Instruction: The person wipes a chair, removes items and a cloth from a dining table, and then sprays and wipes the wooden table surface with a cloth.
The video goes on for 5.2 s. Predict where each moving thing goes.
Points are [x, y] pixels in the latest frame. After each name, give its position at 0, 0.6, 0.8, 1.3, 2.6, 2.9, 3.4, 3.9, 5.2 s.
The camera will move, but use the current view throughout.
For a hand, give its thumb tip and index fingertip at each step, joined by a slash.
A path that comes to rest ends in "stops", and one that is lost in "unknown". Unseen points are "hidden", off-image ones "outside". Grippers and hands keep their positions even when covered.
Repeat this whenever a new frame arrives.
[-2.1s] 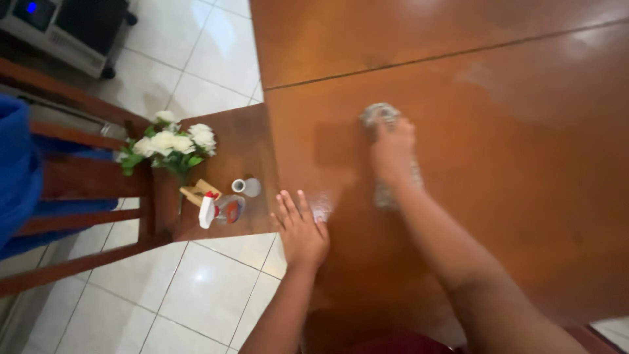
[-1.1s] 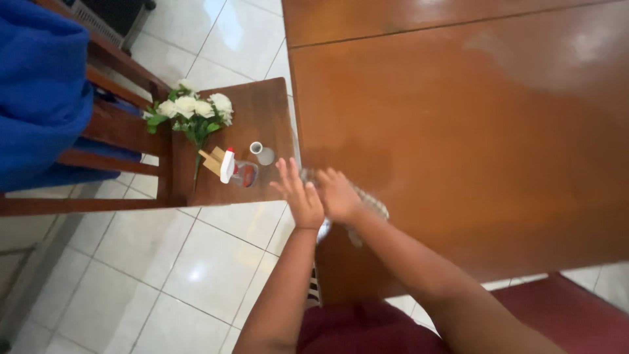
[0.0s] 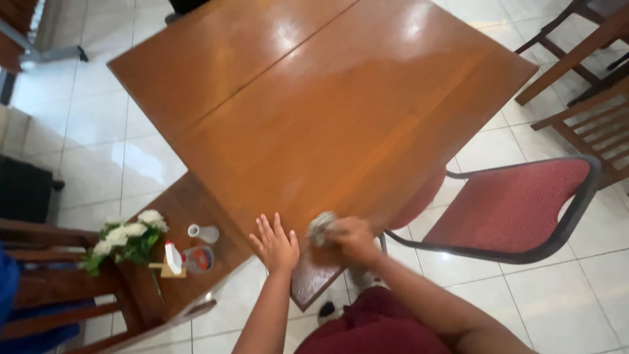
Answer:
checkered cleaning cloth: [332, 240] [329, 237] [338, 234] [378, 193] [322, 249] [396, 189] [325, 225] [336, 166] [361, 82]
left hand: [292, 232]/[273, 214] [289, 231]/[270, 213] [290, 232]/[271, 213] [291, 229]/[272, 210] [294, 232]/[276, 212] [296, 232]/[277, 213] [294, 231]/[276, 212] [251, 197]/[231, 182] [250, 203]/[223, 188]
right hand: [340, 239]/[328, 229] [333, 238]/[319, 229] [344, 235]/[331, 228] [382, 197]/[370, 183] [326, 249]/[315, 237] [399, 184]/[394, 171] [330, 220]/[318, 210] [334, 154]/[327, 154] [364, 72]/[361, 66]

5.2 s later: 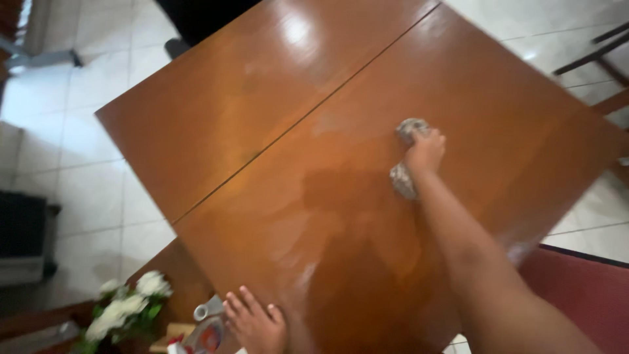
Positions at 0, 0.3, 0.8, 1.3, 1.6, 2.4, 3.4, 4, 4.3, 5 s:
checkered cleaning cloth: [409, 153] [263, 216] [356, 203] [398, 264] outside [284, 277] outside outside outside [513, 222]
right hand: [415, 143]/[411, 133] [259, 204]/[256, 200] [356, 196]/[347, 190] [399, 259]/[388, 241] outside/[333, 344] [273, 273]/[262, 249] outside outside outside/[369, 351] [515, 228]/[519, 205]

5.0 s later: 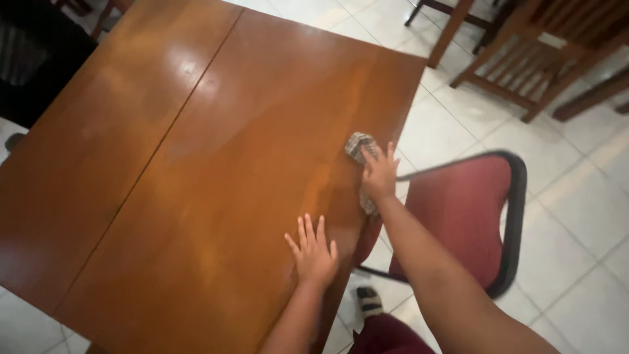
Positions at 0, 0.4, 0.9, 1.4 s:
checkered cleaning cloth: [365, 165] [393, 113] [357, 184] [373, 318]
left hand: [333, 244]/[319, 219] [331, 246]/[318, 220] [324, 247]/[311, 224] [343, 347]/[338, 324]
right hand: [368, 169]/[362, 149] [394, 113]/[390, 96] [360, 189]/[351, 175] [375, 314]/[359, 306]

